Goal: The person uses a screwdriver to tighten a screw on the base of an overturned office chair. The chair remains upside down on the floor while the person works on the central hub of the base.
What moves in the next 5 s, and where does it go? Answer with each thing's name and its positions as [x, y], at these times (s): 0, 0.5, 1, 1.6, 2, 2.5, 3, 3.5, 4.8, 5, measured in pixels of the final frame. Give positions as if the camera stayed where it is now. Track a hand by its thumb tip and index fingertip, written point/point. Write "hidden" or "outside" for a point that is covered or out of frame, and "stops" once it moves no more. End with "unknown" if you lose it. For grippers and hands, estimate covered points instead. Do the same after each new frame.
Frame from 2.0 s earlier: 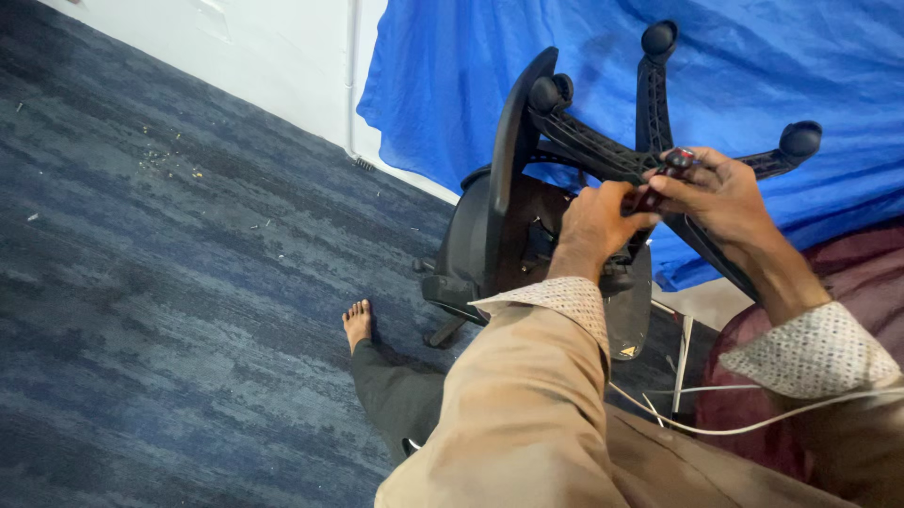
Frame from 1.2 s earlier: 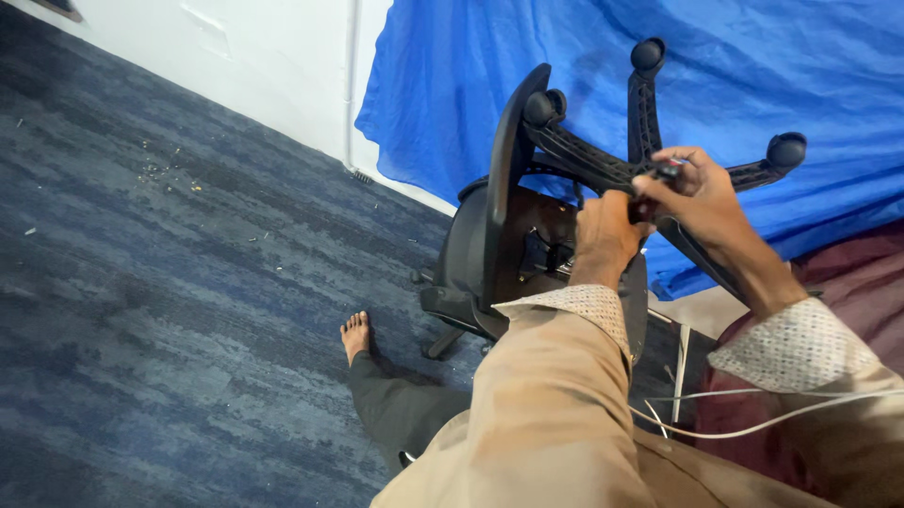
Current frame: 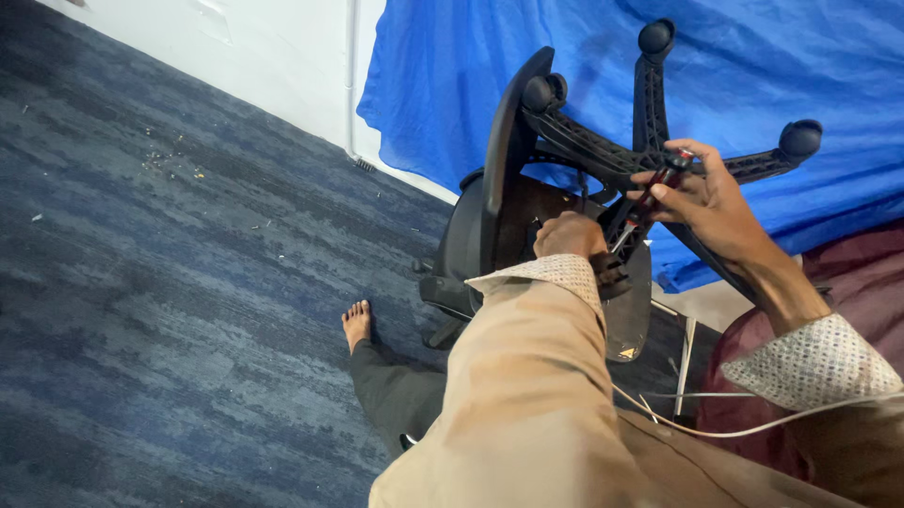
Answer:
red and black screwdriver: [647, 205] [652, 210] [649, 199] [617, 159] [634, 158] [623, 150] [625, 148] [617, 150] [625, 150] [623, 155]
black five-leg wheeled office chair base: [651, 174] [650, 175] [666, 174] [657, 183] [662, 191] stops
left hand: [589, 239]/[578, 241] [621, 267]/[624, 280] [579, 233]/[588, 248] [596, 194]/[541, 187] [558, 214]/[566, 190] [614, 171]/[604, 151] [634, 171]/[610, 143] [618, 178]/[599, 157] [620, 176]/[608, 155] [621, 183]/[597, 154]
right hand: [661, 189]/[669, 147] [664, 196]/[671, 157] [663, 189]/[681, 151] [629, 147]/[647, 110] [654, 141]/[679, 104] [639, 132]/[641, 115] [636, 126]/[646, 111] [628, 128]/[643, 114] [644, 137]/[640, 111] [636, 138]/[648, 116]

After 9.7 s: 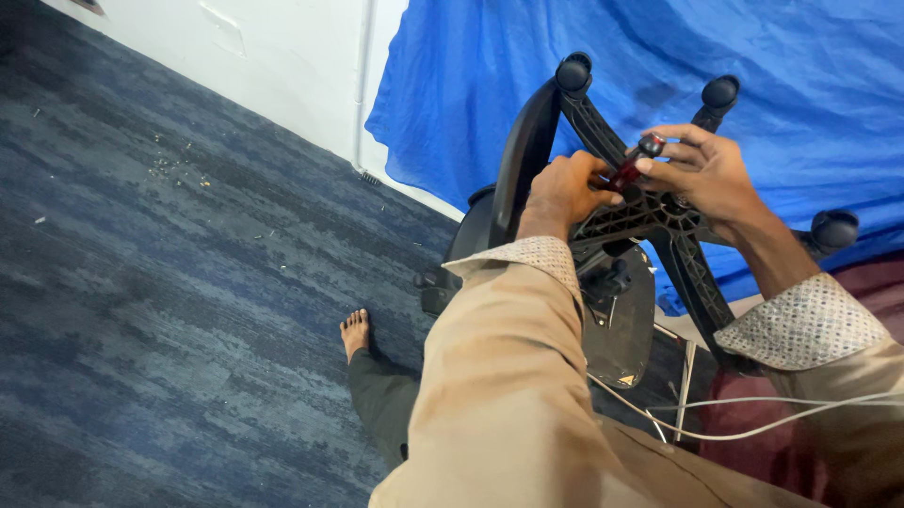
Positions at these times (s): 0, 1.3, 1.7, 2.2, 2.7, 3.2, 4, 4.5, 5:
left hand: [622, 203]/[603, 169] [630, 200]/[607, 169] [623, 197]/[611, 172] [625, 194]/[616, 169] [621, 198]/[609, 172] [622, 202]/[607, 173] [617, 216]/[601, 187] [629, 192]/[615, 169] [642, 201]/[625, 172]

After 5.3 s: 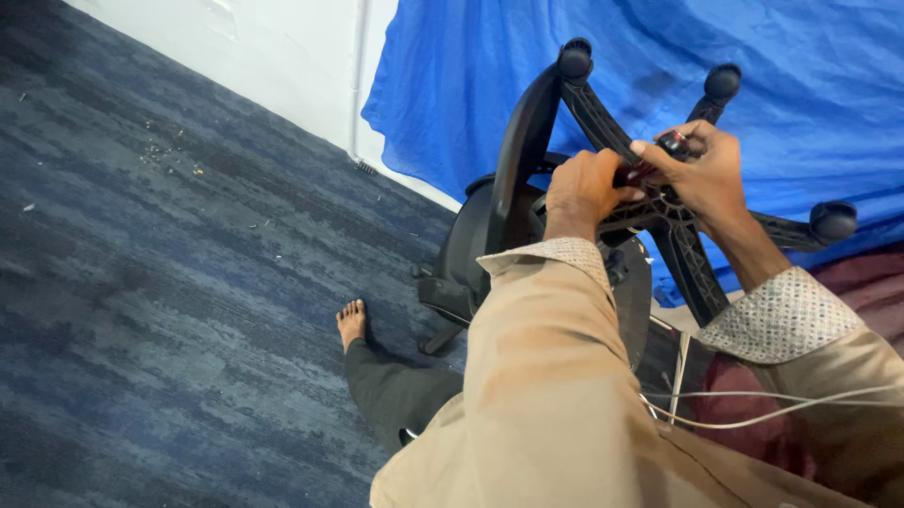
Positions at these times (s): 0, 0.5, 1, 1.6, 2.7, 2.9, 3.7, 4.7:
right hand: [643, 145]/[661, 141] [656, 142]/[671, 121] [647, 144]/[649, 111] [647, 171]/[663, 134] [646, 152]/[657, 130] [634, 140]/[666, 135] [644, 149]/[649, 121] [636, 151]/[655, 143]

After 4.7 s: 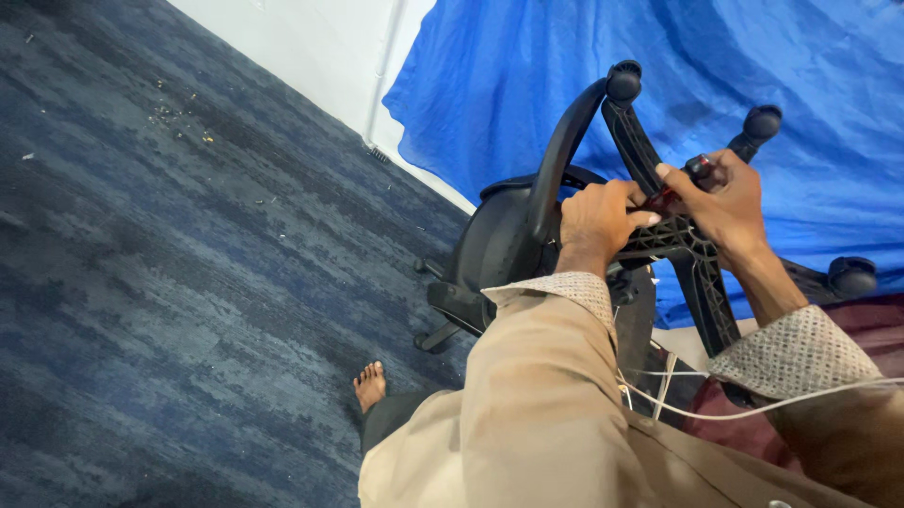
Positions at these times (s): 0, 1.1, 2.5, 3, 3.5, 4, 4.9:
right hand: [664, 170]/[683, 164] [672, 171]/[687, 176] [696, 190]/[696, 162] [691, 186]/[687, 158] [690, 185]/[689, 162] [669, 176]/[692, 178] [677, 188]/[691, 167]

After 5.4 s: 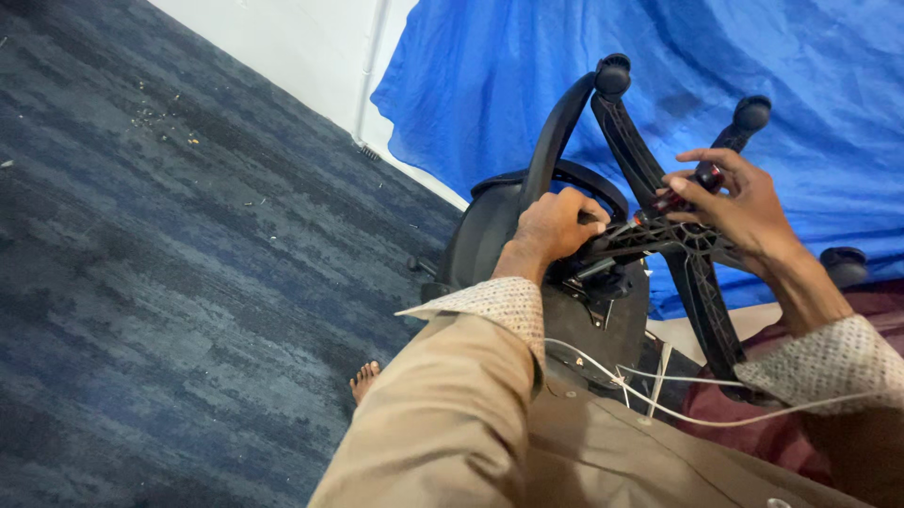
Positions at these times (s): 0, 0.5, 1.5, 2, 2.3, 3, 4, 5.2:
red and black screwdriver: [664, 206] [695, 200] [676, 198] [664, 192] [666, 191] [667, 190] [664, 183] [659, 181]
left hand: [606, 226]/[599, 217] [625, 224]/[620, 207] [657, 215]/[635, 183] [663, 219]/[642, 198] [661, 218]/[647, 196] [664, 214]/[654, 193] [654, 206]/[648, 188] [652, 208]/[632, 197]
right hand: [677, 183]/[680, 159] [731, 185]/[742, 157] [685, 190]/[695, 173] [685, 178]/[689, 162] [675, 176]/[682, 166] [695, 182]/[697, 155] [680, 175]/[683, 148] [679, 172]/[679, 143]

